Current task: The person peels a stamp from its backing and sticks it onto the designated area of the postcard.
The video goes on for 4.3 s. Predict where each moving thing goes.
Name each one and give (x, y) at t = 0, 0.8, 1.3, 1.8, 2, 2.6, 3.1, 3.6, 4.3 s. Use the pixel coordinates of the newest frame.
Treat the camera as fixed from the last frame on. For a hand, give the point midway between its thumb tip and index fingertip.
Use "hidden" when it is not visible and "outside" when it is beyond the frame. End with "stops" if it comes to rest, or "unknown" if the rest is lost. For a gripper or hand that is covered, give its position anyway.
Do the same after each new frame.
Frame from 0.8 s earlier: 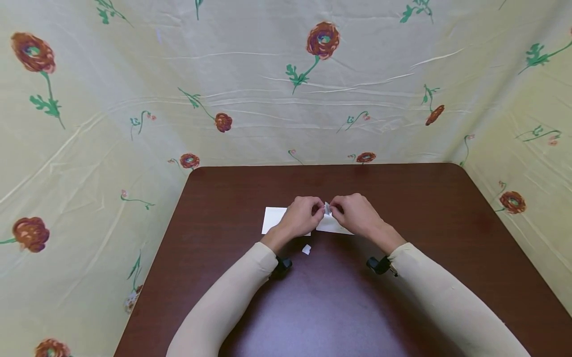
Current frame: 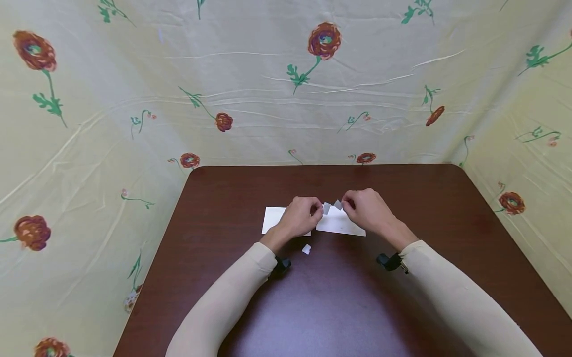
small white stamp backing paper: (338, 205) (369, 214) (380, 227) (385, 230) (385, 231) (390, 233) stops
right hand: (334, 204) (366, 211) (376, 223) (381, 227) (381, 226) (388, 224) (374, 218) (362, 215) (345, 216)

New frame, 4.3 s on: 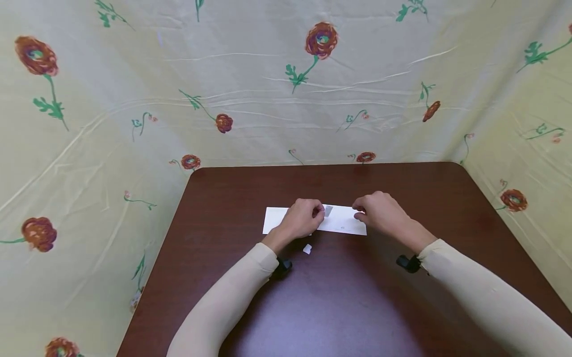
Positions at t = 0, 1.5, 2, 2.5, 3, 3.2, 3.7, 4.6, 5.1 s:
blue stamp: (328, 210) (335, 220) (335, 217) (337, 215) (342, 209) (347, 205) (356, 202) (360, 210) (360, 212)
left hand: (314, 212) (325, 220) (322, 217) (322, 215) (328, 208) (332, 204) (342, 200) (346, 210) (345, 212)
right hand: (345, 213) (328, 223) (329, 218) (331, 214) (339, 210) (343, 207) (353, 203) (355, 212) (356, 213)

